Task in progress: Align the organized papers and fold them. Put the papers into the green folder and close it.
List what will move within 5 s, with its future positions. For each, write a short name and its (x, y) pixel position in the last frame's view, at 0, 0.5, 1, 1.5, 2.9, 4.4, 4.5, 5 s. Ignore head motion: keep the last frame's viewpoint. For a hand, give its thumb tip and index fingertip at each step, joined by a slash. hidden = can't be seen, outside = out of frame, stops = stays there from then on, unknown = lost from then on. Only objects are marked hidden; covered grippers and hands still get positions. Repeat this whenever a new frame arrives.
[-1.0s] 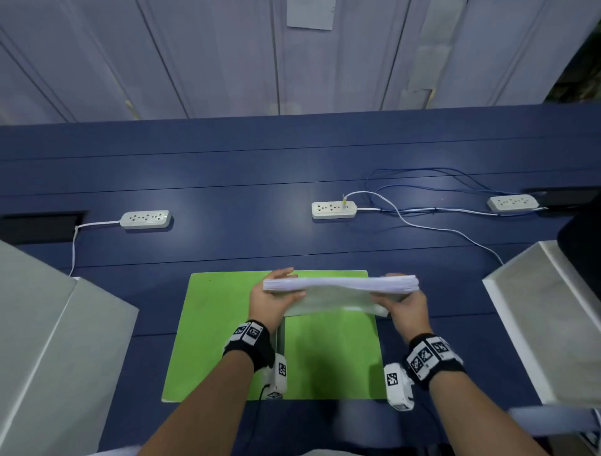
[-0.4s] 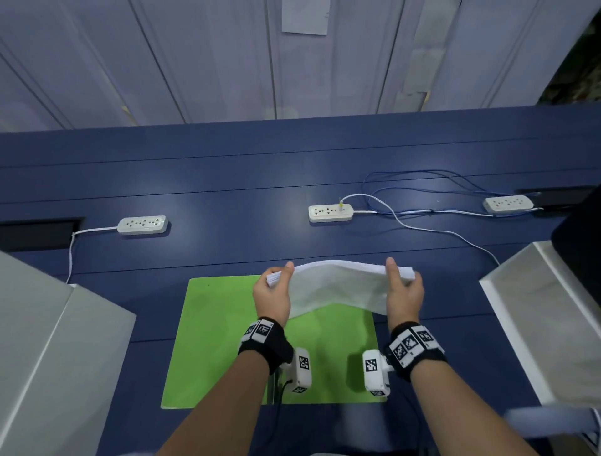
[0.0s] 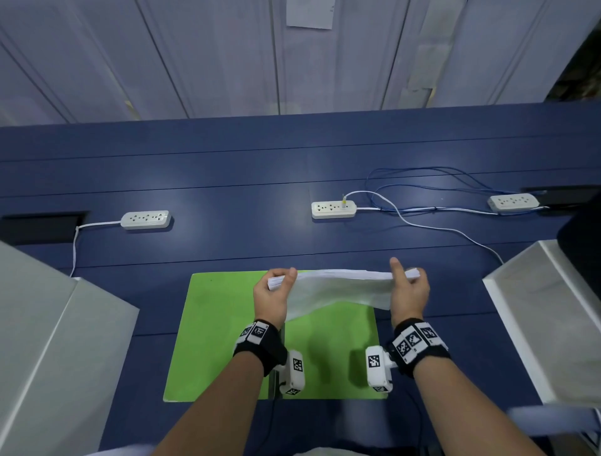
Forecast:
stack of white papers: (341, 287) (345, 267) (346, 277) (326, 275) (331, 326) (327, 327) stops
green folder: (286, 336) (286, 336) (286, 336) (286, 336) (286, 336) (286, 336) (286, 336) (275, 327)
left hand: (294, 272)/(290, 278) (304, 278)/(296, 277) (301, 267)/(298, 270) (302, 233)/(296, 213) (297, 321)/(289, 305) (259, 311)/(245, 303) (250, 313)/(230, 306) (214, 317)/(175, 330)
right hand: (396, 258)/(401, 276) (386, 280)/(395, 271) (390, 283)/(400, 276) (354, 266)/(354, 264) (352, 320)/(363, 320) (321, 319)/(327, 302) (316, 327)/(322, 306) (317, 327)/(322, 306)

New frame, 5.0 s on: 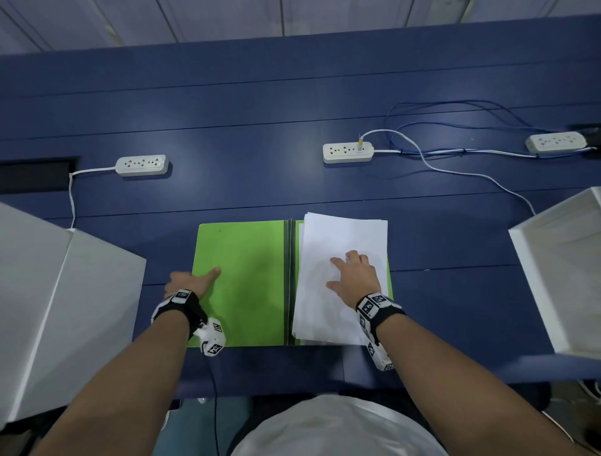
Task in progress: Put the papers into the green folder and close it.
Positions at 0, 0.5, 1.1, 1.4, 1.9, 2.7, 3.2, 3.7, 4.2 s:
green folder: (286, 282) hidden (359, 286) (358, 285) (356, 282) (358, 272) (320, 179) (253, 75) (258, 79)
left hand: (222, 268)/(184, 280) (248, 251)/(232, 275) (306, 290)/(306, 261) (306, 286)/(307, 258) (308, 282)/(304, 254) (304, 271)/(297, 260) (281, 210)/(271, 198) (241, 165)/(232, 139) (249, 163)/(249, 152)
right hand: (328, 279)/(334, 257) (315, 238)/(323, 229) (389, 264)/(386, 251) (391, 273)/(384, 268) (370, 276)/(378, 257) (377, 271)/(385, 248) (361, 206)/(365, 184) (312, 149)/(314, 135) (308, 154)/(305, 154)

